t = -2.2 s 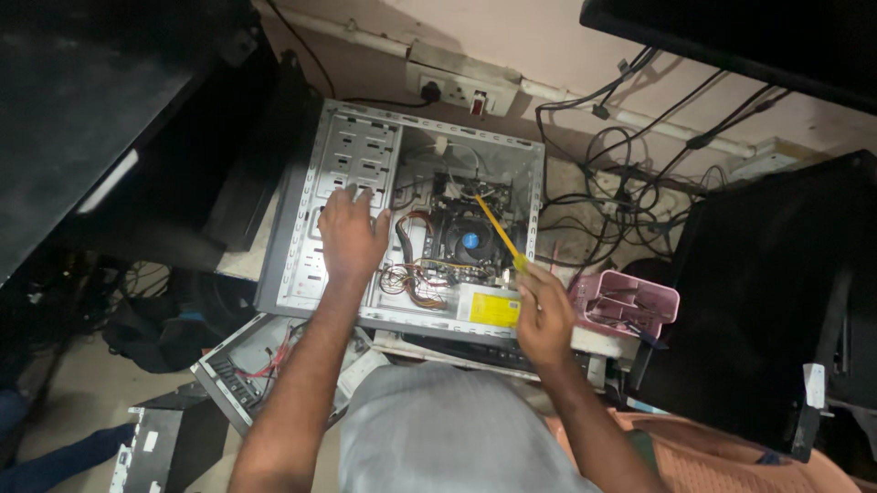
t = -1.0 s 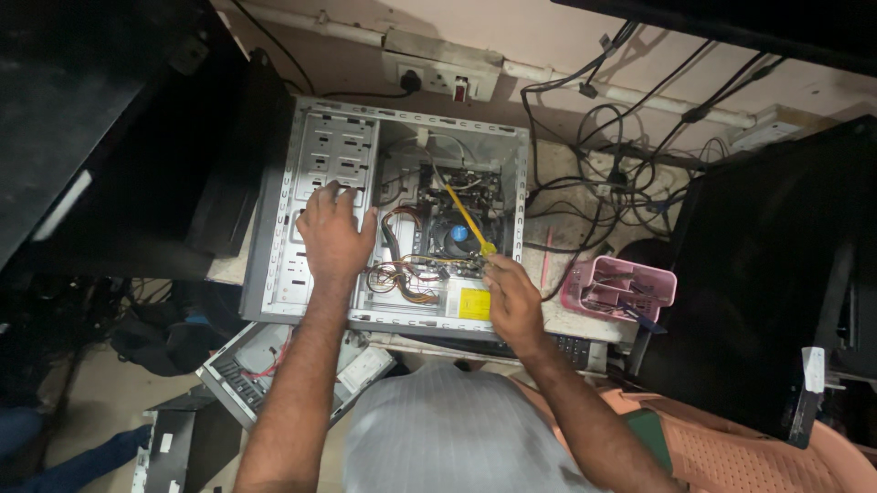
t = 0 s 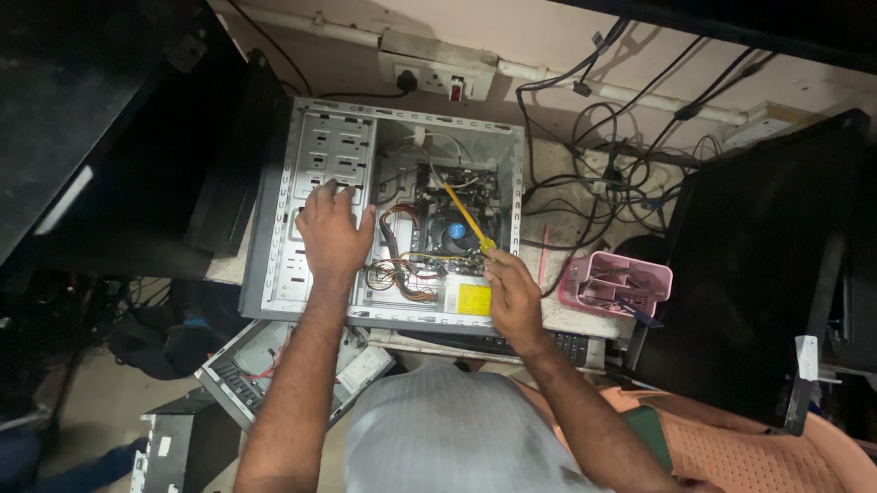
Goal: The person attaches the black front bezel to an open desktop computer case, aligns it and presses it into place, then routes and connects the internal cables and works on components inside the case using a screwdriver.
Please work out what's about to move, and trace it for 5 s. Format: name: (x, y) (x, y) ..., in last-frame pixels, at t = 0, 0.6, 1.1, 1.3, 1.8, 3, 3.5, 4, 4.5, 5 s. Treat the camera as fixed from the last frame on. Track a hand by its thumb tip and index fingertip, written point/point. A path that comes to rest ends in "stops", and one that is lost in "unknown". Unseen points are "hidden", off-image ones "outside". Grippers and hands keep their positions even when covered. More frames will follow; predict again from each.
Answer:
yellow screwdriver: (473, 225) (473, 225) (473, 225) (472, 225) (474, 227) (582, 166) (557, 153) (535, 170) (530, 185) (488, 177)
left hand: (371, 210)/(350, 191) (371, 211)/(349, 190) (371, 211)/(349, 191) (370, 210)/(350, 191) (371, 211)/(351, 191) (490, 192)/(503, 146) (429, 201)/(423, 192) (440, 185)/(441, 175) (438, 147)/(448, 163) (428, 177)/(431, 170)
right hand: (490, 273)/(490, 267) (490, 271)/(490, 266) (490, 272)/(489, 265) (491, 273)/(489, 266) (492, 274)/(489, 267) (586, 181)/(673, 167) (571, 165)/(638, 146) (549, 182)/(607, 163) (543, 204)/(596, 187) (501, 188)/(527, 172)

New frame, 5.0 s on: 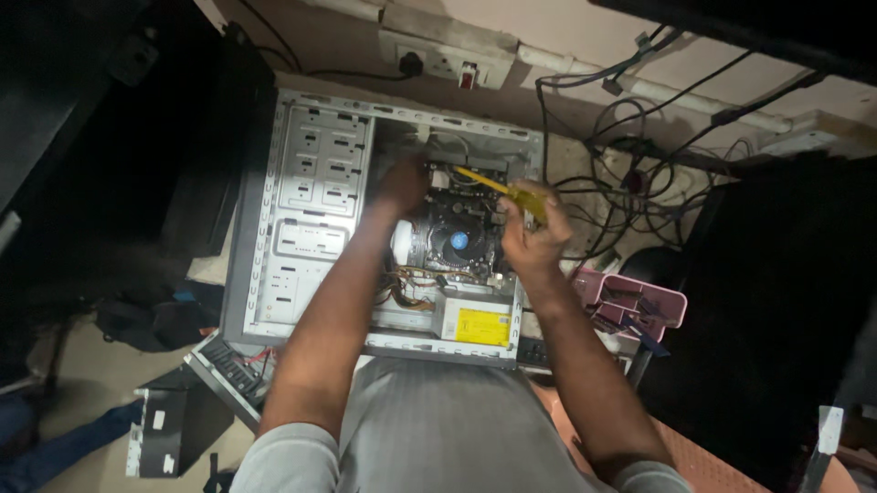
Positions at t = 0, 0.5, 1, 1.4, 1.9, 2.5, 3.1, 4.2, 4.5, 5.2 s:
yellow screwdriver: (499, 188) (497, 195) (494, 193) (494, 192) (498, 191) (517, 302) (304, 205) (279, 247) (285, 254) (285, 254)
left hand: (431, 169)/(435, 160) (419, 203)/(420, 195) (424, 201)/(419, 194) (421, 196)/(421, 192) (421, 187)/(421, 184) (462, 272)/(467, 245) (311, 210)/(299, 183) (306, 211)/(291, 176) (373, 220)/(374, 209) (375, 221)/(374, 211)
right hand: (512, 198)/(543, 189) (516, 210)/(557, 213) (512, 204)/(550, 208) (511, 204)/(551, 207) (517, 204)/(560, 213) (545, 352)/(545, 320) (437, 338)/(432, 295) (444, 325)/(439, 308) (434, 325)/(432, 309) (430, 333)/(429, 316)

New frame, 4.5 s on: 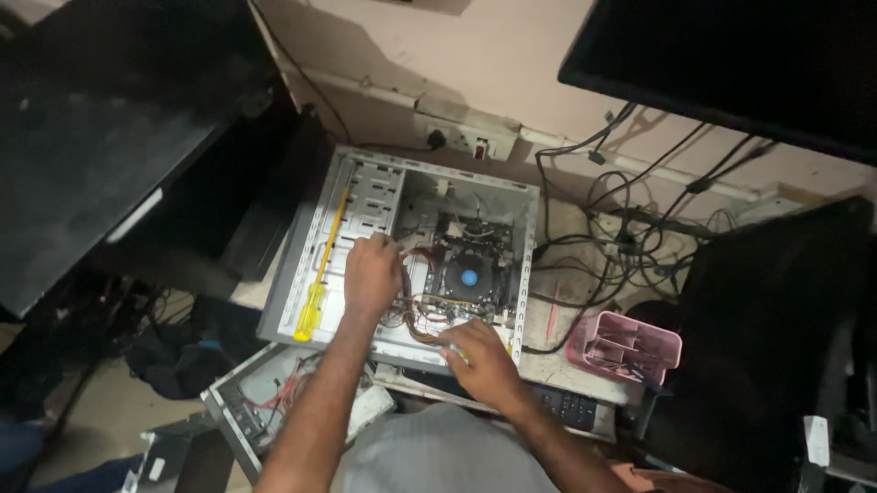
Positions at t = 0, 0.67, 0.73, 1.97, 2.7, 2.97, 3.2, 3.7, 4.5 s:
left hand: (398, 257)/(400, 248) (399, 260)/(399, 252) (397, 260)/(395, 251) (407, 271)/(407, 257) (401, 272)/(407, 250) (397, 266)/(401, 245) (397, 263)/(399, 241) (397, 259)/(398, 242) (394, 255)/(389, 233)
right hand: (446, 352)/(444, 336) (441, 360)/(441, 345) (441, 359)/(440, 344) (448, 312)/(459, 308) (444, 312)/(456, 309) (443, 311)/(454, 307) (452, 331)/(455, 327) outside (446, 325)/(453, 314)

